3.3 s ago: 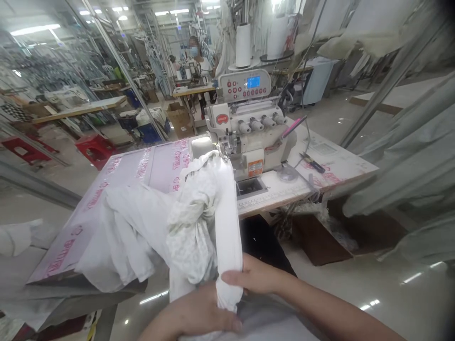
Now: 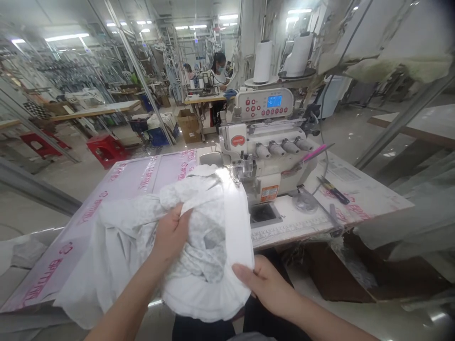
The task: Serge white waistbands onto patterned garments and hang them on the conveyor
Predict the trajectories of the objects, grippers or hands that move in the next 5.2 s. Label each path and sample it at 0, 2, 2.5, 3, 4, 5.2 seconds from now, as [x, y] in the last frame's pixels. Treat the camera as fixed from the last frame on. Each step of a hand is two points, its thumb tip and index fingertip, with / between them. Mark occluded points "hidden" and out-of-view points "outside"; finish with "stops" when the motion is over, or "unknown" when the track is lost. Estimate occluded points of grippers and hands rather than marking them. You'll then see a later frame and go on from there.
pale patterned garment with white waistband: [185, 242] [183, 263] [202, 283] [174, 259] [187, 229] [182, 257]
left hand: [189, 209]/[194, 209] outside [155, 249]/[159, 229] [153, 228]/[160, 239] [180, 181]/[176, 193] [221, 249]/[217, 238]
right hand: [235, 267]/[242, 289] [241, 301]/[241, 313] outside [230, 337]/outside [240, 274]/[248, 285] outside

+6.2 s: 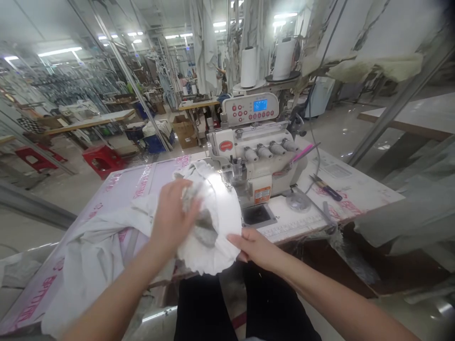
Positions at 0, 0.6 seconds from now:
pale patterned garment with white waistband: [174, 232] [148, 222]
left hand: [204, 209]/[197, 193] [203, 206]/[220, 197]
right hand: [228, 235]/[241, 256] [248, 208]/[243, 215]

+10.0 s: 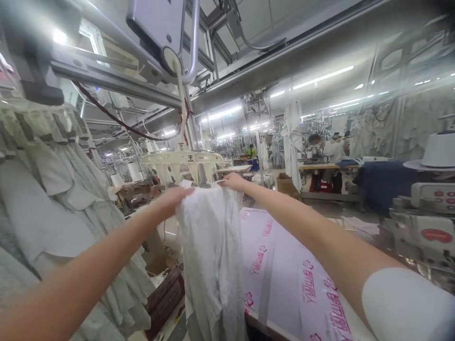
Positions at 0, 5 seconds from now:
right hand: [219, 180]/[223, 183] outside

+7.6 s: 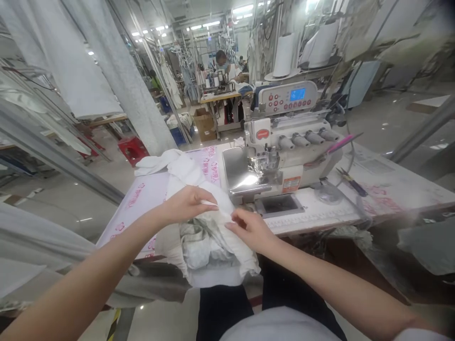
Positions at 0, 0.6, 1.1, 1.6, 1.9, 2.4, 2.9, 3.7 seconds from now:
pale patterned garment with white waistband: [199, 223] [199, 221] [210, 215] [221, 210] [223, 208] [224, 207] [222, 203] [225, 234]
left hand: [217, 209]/[217, 210] [183, 209]/[193, 207] [247, 168]/[245, 171] [249, 157]/[252, 154] [249, 156]/[252, 152] [245, 153]/[249, 147] [263, 229]/[259, 232] outside
right hand: [229, 226]/[234, 224] [236, 229]/[242, 236] [255, 209]/[253, 218] [267, 196]/[265, 204] [264, 192]/[263, 200] [265, 188]/[267, 200] [266, 189]/[274, 201] [265, 287]/[274, 305]

